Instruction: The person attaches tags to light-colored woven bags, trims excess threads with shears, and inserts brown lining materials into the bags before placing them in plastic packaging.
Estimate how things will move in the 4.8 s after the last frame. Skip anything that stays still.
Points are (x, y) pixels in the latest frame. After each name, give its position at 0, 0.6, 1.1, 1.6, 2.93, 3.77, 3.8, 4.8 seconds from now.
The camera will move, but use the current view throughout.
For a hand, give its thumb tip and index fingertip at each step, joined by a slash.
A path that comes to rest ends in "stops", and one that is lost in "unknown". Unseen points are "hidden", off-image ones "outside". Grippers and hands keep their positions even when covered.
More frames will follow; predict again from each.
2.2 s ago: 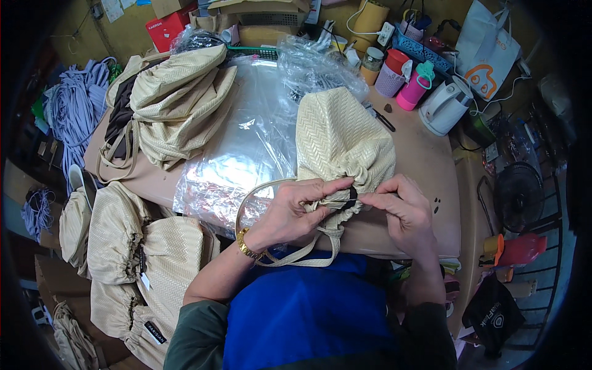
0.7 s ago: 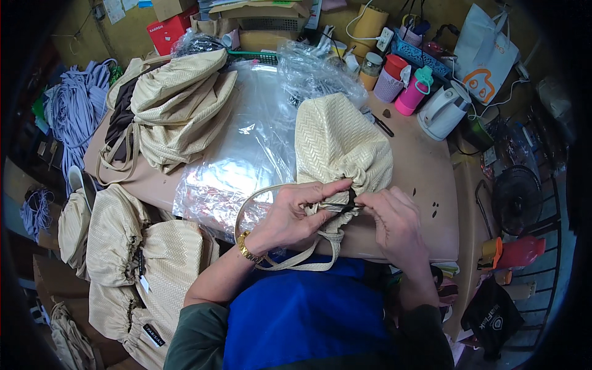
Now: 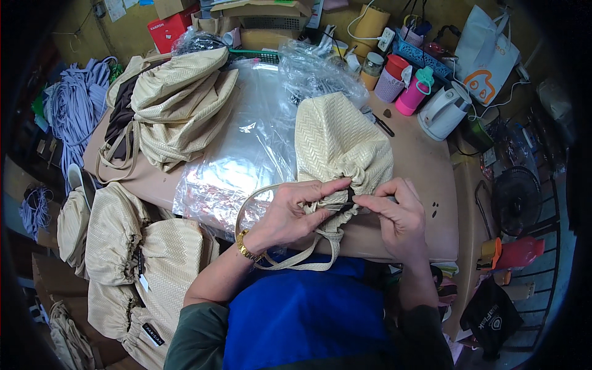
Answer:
cream woven handbag with strap: (343, 150) (342, 149) (337, 149) (335, 150) (331, 148) (328, 156) (331, 158) (328, 138)
thin metal tool with gray handle: (359, 203) (357, 201) (374, 190) (380, 187) (364, 181) (389, 122) (393, 126) (386, 126)
left hand: (328, 213)/(348, 180) (327, 208)/(346, 175) (310, 186)/(332, 176) (314, 188)/(311, 174) (313, 192)/(311, 177) (294, 189)/(290, 167) (298, 190)/(293, 169) (336, 163)/(337, 30)
right hand: (376, 210)/(360, 198) (365, 207)/(361, 197) (374, 194)/(370, 192) (381, 198)/(369, 184) (369, 193)/(350, 180) (386, 139)/(382, 128) (386, 136)/(384, 126) (381, 97)/(383, 88)

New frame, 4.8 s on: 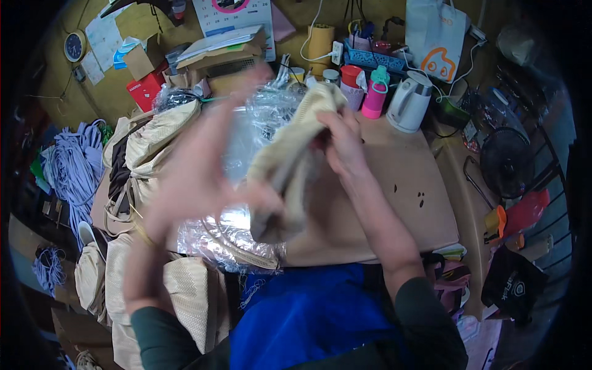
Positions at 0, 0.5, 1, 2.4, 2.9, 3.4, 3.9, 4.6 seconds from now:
cream woven handbag with strap: (291, 162) (236, 33) (311, 208) (297, 224) (300, 237) stops
clear plastic bag of tags: (273, 109) (273, 109) (273, 109) (273, 109) (288, 108) (285, 106) (284, 120) (256, 115)
left hand: (273, 183)/(250, 77) (128, 46)/(125, 21) (253, 247)/(247, 230) (310, 237)/(313, 211) (311, 236)/(313, 209) (287, 168)/(274, 149) (251, 103)/(257, 105) (253, 103)/(254, 90)
right hand: (320, 113)/(325, 103) outside (372, 248)/(379, 224) (318, 30)/(320, 33) (304, 104)/(298, 98) (283, 118)/(283, 115) (322, 113)/(326, 107) (279, 105)/(276, 104)

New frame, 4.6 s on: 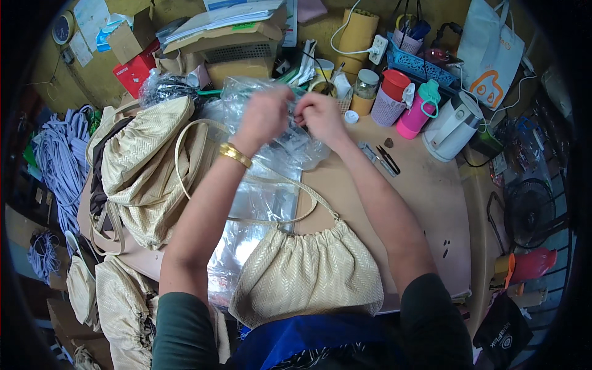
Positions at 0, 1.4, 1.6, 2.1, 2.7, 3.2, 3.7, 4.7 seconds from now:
cream woven handbag with strap: (307, 276) (307, 276) (307, 276) (307, 276) (307, 276) (307, 276) (324, 273) (318, 280)
black brand hang tag: hidden (269, 86) (275, 90) (272, 78) (260, 76) (235, 128) (390, 231) hidden
left hand: (271, 105)/(274, 88) (274, 98)/(261, 90) (273, 89)/(266, 89) (267, 79)/(263, 80) (256, 74)/(256, 79) (233, 124)/(235, 131) (337, 205)/(325, 193) (339, 229)/(341, 198)
right hand: (305, 112)/(301, 109) (278, 79)/(281, 80) (283, 87)/(284, 83) (278, 85)/(278, 83) (299, 92)/(299, 88) (343, 91)/(337, 108) (383, 207)/(377, 208) (359, 218)/(358, 216)

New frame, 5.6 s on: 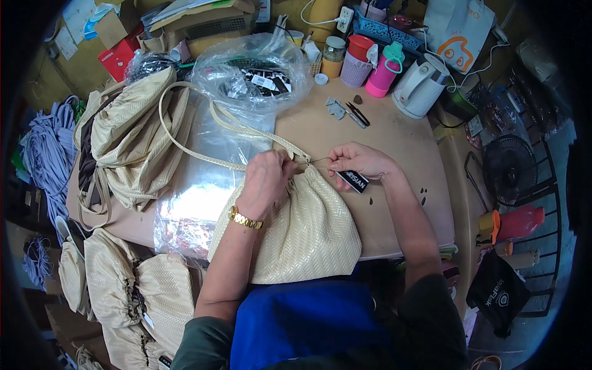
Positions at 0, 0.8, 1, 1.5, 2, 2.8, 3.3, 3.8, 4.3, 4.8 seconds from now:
cream woven handbag with strap: (291, 231) (290, 236) (292, 234) (292, 234) (292, 234) (286, 232) (291, 229) (285, 237) (283, 250) (294, 238)
clear plastic bag of tags: (252, 77) (252, 77) (252, 77) (252, 77) (252, 77) (252, 77) (247, 62) (290, 75) (293, 89) (270, 66)
black brand hang tag: (352, 179) (302, 207) (303, 205) (305, 184) (305, 185) (293, 190) (273, 192) stops
left hand: (290, 165)/(287, 163) (294, 163)/(285, 160) (303, 189)/(300, 185) (288, 169)/(291, 174) (287, 169)/(290, 174) (296, 183)/(291, 185) (268, 198)/(245, 177) (255, 198)/(242, 173) (234, 69)/(234, 68) outside
right hand: (330, 164)/(327, 167) (299, 163)/(295, 161) (302, 160)/(302, 159) (299, 171)/(301, 170) (299, 171)/(301, 170) (300, 173)/(301, 164) (271, 86)/(270, 92) outside (312, 24)/(314, 40) (383, 78)/(387, 59)

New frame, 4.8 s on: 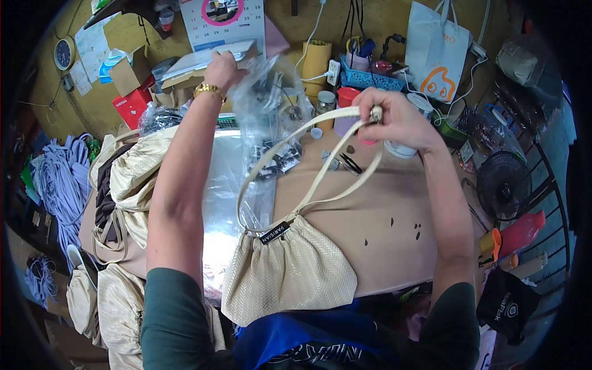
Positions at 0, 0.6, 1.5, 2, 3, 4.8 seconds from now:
cream woven handbag with strap: (289, 273) (288, 269) (255, 198) (256, 200) (257, 202) (341, 241)
clear plastic bag of tags: (271, 125) (267, 137) stops
left hand: (249, 58)/(236, 57) (246, 239)/(244, 208) (276, 269)/(279, 246) (285, 262)/(289, 251) (292, 255)/(291, 240) (325, 281)/(326, 265)
right hand: (362, 135)/(364, 118) (453, 27)/(435, 20) (416, 235)/(414, 231) (417, 242)/(415, 236) (325, 263)/(319, 252) (362, 216)/(363, 216)

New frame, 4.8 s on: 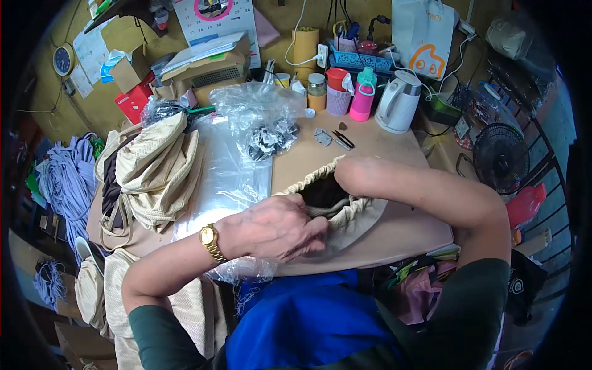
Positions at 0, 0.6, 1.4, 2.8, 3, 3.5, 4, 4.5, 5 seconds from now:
cream woven handbag with strap: (333, 211) (304, 226) (314, 221) (336, 200) stops
stack of clear plastic packaging sleeves: (229, 180) (229, 180) (229, 180) (220, 201) (219, 202) (221, 197) stops
left hand: (312, 242)/(312, 225) (303, 198)/(302, 187) (302, 224)/(306, 212) (188, 236)/(189, 232) (183, 242)/(177, 226) (185, 230)/(180, 232) (181, 228)/(177, 232) (180, 234)/(173, 229) (190, 230)/(181, 230)
right hand: (349, 183)/(352, 184) (328, 230)/(326, 219) (323, 222)/(328, 216) (270, 239)/(272, 228) (264, 251)/(271, 229) (258, 219)/(262, 225) (255, 241)/(257, 247) (249, 233)/(256, 234) (250, 237)/(253, 234)

